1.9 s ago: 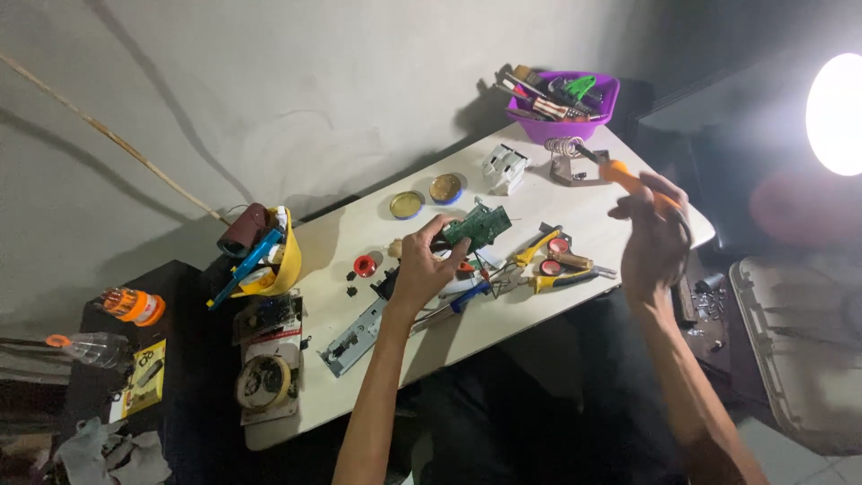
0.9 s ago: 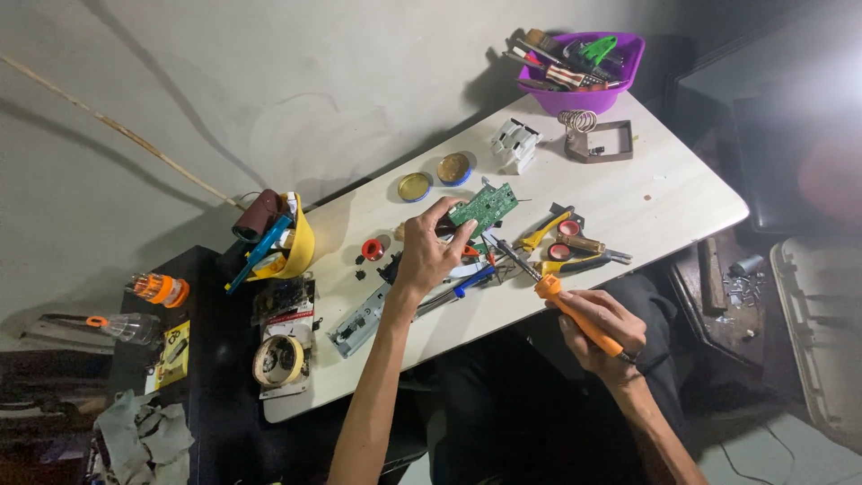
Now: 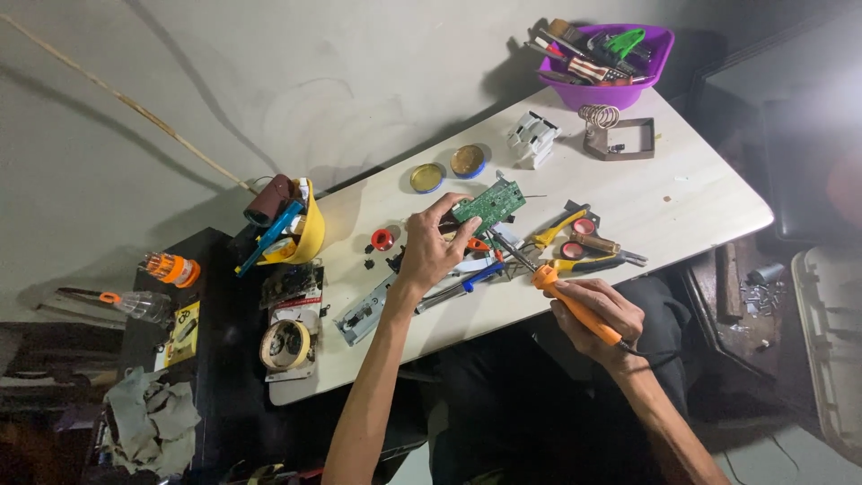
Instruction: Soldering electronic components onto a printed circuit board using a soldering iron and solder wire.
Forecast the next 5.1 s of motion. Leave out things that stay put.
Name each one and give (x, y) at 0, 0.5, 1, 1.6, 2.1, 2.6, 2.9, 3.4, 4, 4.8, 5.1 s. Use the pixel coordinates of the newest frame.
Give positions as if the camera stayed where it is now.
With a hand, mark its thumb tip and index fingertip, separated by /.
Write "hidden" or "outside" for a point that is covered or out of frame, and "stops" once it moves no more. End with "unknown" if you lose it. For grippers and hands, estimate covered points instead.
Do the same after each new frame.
right hand: (552, 302)/(554, 286) (548, 304)/(550, 287) (548, 305)/(547, 286) (549, 304)/(547, 284) (545, 308)/(545, 288) (543, 308)/(542, 286) (548, 306)/(546, 286) (539, 311)/(539, 290) (537, 301)/(539, 288) (545, 293)/(544, 277) (532, 306)/(532, 289)

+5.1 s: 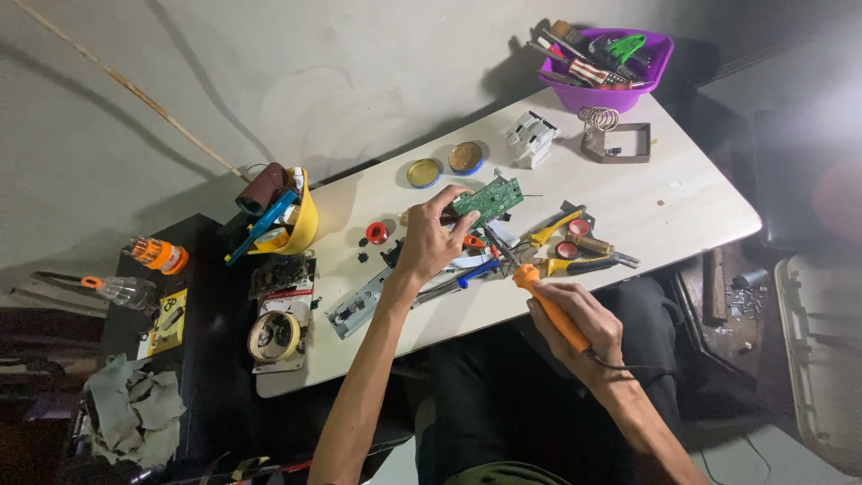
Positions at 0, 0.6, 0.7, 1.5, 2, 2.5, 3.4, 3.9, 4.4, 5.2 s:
orange soldering iron: (535, 286) (535, 287) (531, 289) (532, 286) (526, 288) (539, 279) (532, 289) (541, 280) (554, 285) (558, 285)
green circuit board: (488, 201) (489, 202) (489, 201) (490, 202) (488, 201) (487, 201) (492, 201) (493, 201) (507, 202) (504, 211)
left hand: (473, 217)/(475, 199) (478, 213)/(479, 194) (478, 212)/(480, 194) (478, 212)/(481, 194) (475, 214)/(477, 193) (475, 211)/(476, 194) (481, 210)/(484, 188) (481, 215)/(484, 193) (492, 212)/(497, 193) (491, 220)/(496, 202)
right hand: (529, 303)/(530, 286) (530, 304)/(532, 284) (527, 309)/(523, 291) (524, 304)/(527, 285) (523, 309)/(519, 292) (532, 295)/(536, 276) (527, 306)/(523, 290) (539, 290)/(541, 278) (546, 298)/(553, 281) (557, 294)/(561, 280)

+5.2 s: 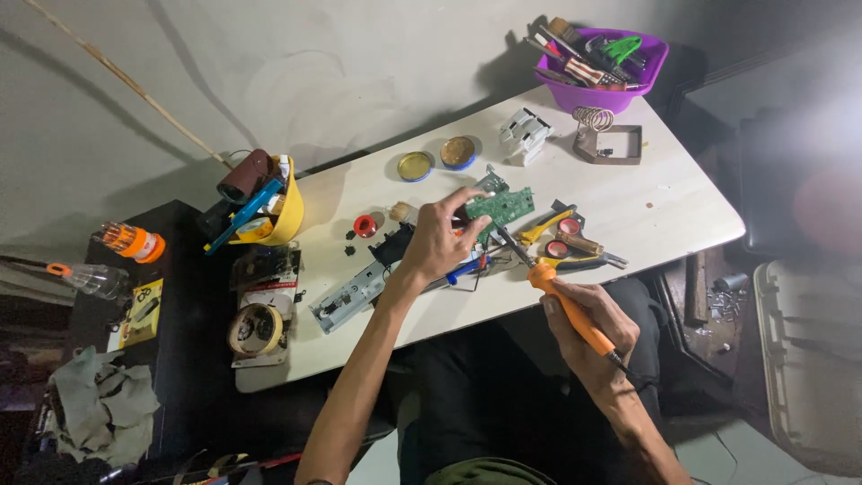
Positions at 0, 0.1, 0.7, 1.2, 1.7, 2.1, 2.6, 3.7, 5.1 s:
orange soldering iron: (551, 286) (555, 288) (555, 256) (526, 257) (530, 256) (560, 270) (562, 273) (540, 266) (531, 263)
green circuit board: (498, 209) (493, 206) (474, 195) (453, 202) (453, 208) (448, 215) (465, 216) (467, 218) (483, 214)
left hand: (485, 218)/(490, 199) (479, 216)/(483, 196) (467, 213)/(456, 194) (439, 224)/(441, 216) (432, 228)/(442, 222) (441, 230)/(441, 216) (459, 232)/(450, 216) (448, 234)/(440, 212) (475, 230)/(468, 208)
right hand: (549, 295)/(554, 281) (555, 296)/(561, 282) (523, 273)/(534, 262) (512, 276)/(513, 268) (516, 275)/(513, 267) (534, 290)/(550, 276) (533, 294)/(551, 282) (510, 282)/(522, 272) (505, 276)/(512, 266)

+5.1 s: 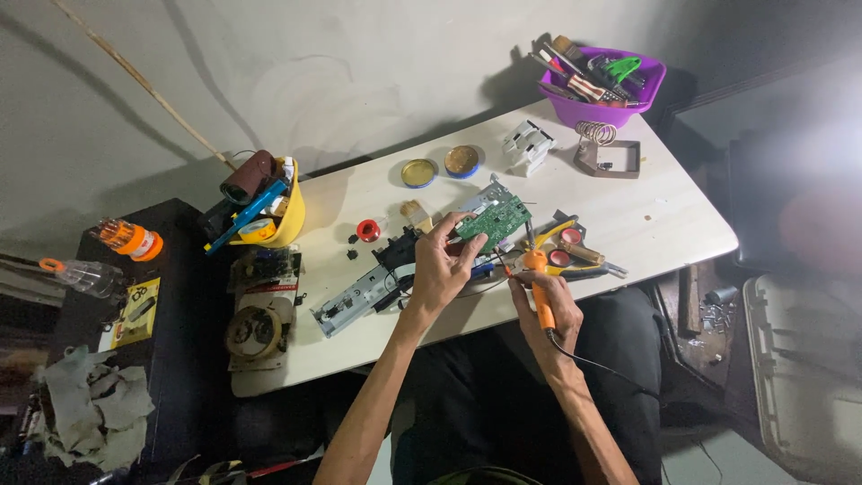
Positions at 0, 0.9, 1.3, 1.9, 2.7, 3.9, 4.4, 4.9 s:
orange soldering iron: (537, 271) (566, 323) (561, 322) (555, 321) (580, 298) (589, 299) (562, 325) (596, 271)
left hand: (485, 237)/(478, 215) (491, 239)/(484, 222) (493, 240)/(487, 225) (490, 241)/(485, 224) (491, 244)/(487, 224) (489, 244)/(481, 230) (495, 242)/(487, 229) (498, 245)/(491, 230)
right hand: (511, 284)/(519, 274) (572, 325)/(571, 305) (563, 324)/(567, 308) (558, 323)/(562, 306) (599, 298)/(582, 287) (599, 299)/(589, 286) (558, 333)/(561, 316) (600, 256)/(605, 270)

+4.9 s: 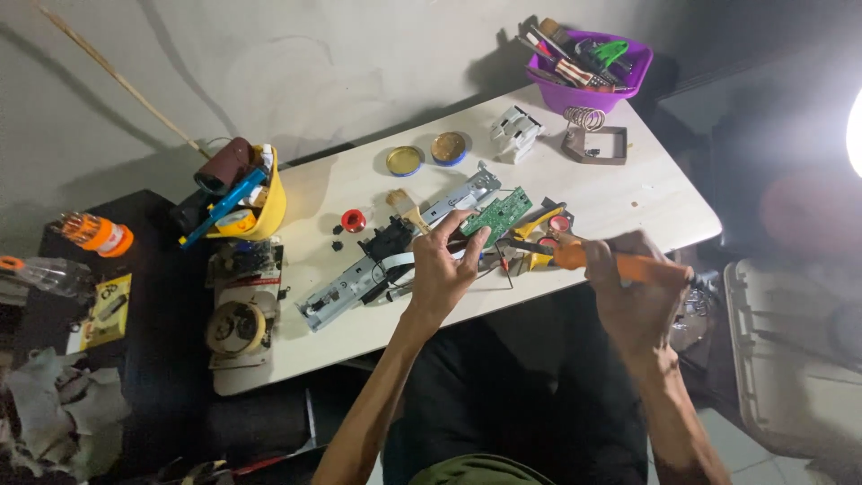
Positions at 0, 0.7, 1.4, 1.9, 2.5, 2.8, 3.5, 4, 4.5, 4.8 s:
orange soldering iron: (586, 257) (579, 238) (580, 239) (578, 239) (577, 236) (577, 237) (577, 236) (573, 235) (563, 234) (561, 233)
right hand: (591, 242)/(595, 257) (580, 211)/(584, 226) (581, 212)/(582, 226) (581, 210)/(580, 225) (582, 209)/(583, 224) (582, 209)/(582, 223) (580, 208)/(582, 224) (576, 208)/(578, 224) (565, 210)/(573, 227) (555, 208)/(573, 226)

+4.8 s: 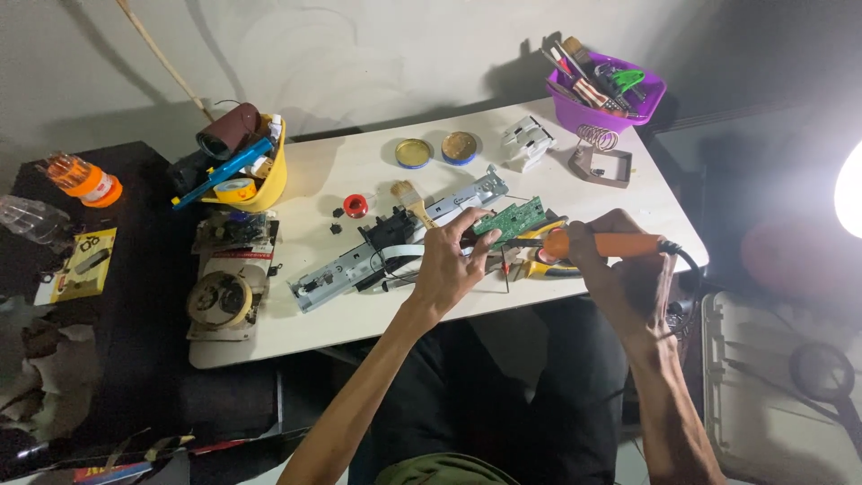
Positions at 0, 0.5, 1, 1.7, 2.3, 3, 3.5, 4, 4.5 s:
orange soldering iron: (574, 245) (569, 245) (629, 243) (488, 299) (499, 292) (554, 304) (564, 295) (564, 296) (548, 294)
green circuit board: (509, 221) (510, 223) (494, 213) (433, 229) (412, 235) (446, 246) (466, 246) (471, 243) (473, 245)
left hand: (492, 234)/(492, 220) (492, 237)/(492, 221) (480, 227)/(479, 212) (428, 246)/(417, 240) (408, 251)/(403, 243) (433, 266)/(439, 261) (459, 268)/(458, 258) (465, 267)/(458, 253) (466, 262)/(456, 249)
right hand: (573, 220)/(586, 239) (568, 224)/(572, 233) (548, 234)/(556, 238) (466, 322)/(471, 306) (480, 307)/(481, 293) (509, 318)/(534, 309) (524, 309)/(551, 300) (523, 308)/(550, 301) (514, 306)/(535, 294)

